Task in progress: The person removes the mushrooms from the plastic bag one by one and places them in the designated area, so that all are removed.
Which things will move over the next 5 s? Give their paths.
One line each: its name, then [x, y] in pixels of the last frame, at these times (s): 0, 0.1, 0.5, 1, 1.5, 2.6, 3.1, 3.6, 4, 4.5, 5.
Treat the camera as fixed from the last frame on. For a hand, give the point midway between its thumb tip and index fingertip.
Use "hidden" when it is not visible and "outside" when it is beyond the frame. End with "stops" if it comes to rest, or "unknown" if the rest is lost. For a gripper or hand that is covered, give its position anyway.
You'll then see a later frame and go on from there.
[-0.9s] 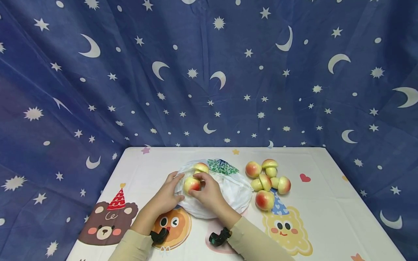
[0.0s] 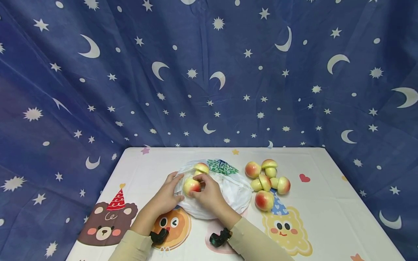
red and yellow toy mushroom: [192, 188] [192, 188] [192, 188] [195, 188] [202, 187] [220, 188] [234, 186] [248, 186] [261, 187] [277, 190] [286, 194]
right hand: [191, 186] [191, 186] [192, 187] [194, 187] [201, 186] [220, 188] [235, 186] [248, 186] [261, 186] [277, 189] [286, 193]

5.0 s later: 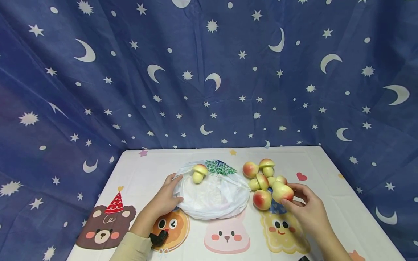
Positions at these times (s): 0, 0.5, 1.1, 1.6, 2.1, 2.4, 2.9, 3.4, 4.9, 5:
red and yellow toy mushroom: [283, 193] [283, 198] [282, 201] stops
right hand: [283, 192] [284, 195] [281, 199] [280, 200] [281, 199] [283, 198] [286, 192] [283, 186] [243, 174] [241, 174]

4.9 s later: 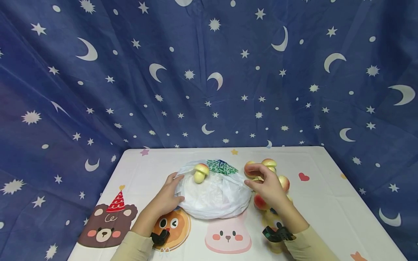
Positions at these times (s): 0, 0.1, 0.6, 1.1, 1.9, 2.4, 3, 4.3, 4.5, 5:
right hand: [245, 174] [242, 174] [230, 174] [220, 174] [211, 171] [207, 170] stops

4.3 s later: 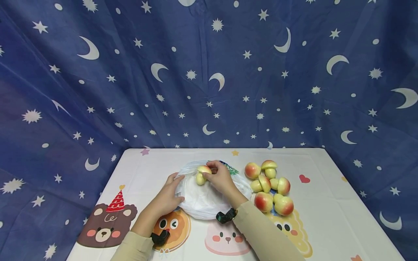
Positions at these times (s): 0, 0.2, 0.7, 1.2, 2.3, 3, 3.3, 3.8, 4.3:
red and yellow toy mushroom: [203, 174] [203, 174] [206, 174] [210, 173] [230, 171] [249, 167] [258, 166] [273, 168] [285, 172]
right hand: [204, 169] [204, 170] [206, 169] [210, 168] [232, 166] [251, 163] [261, 162] [277, 163] [289, 167]

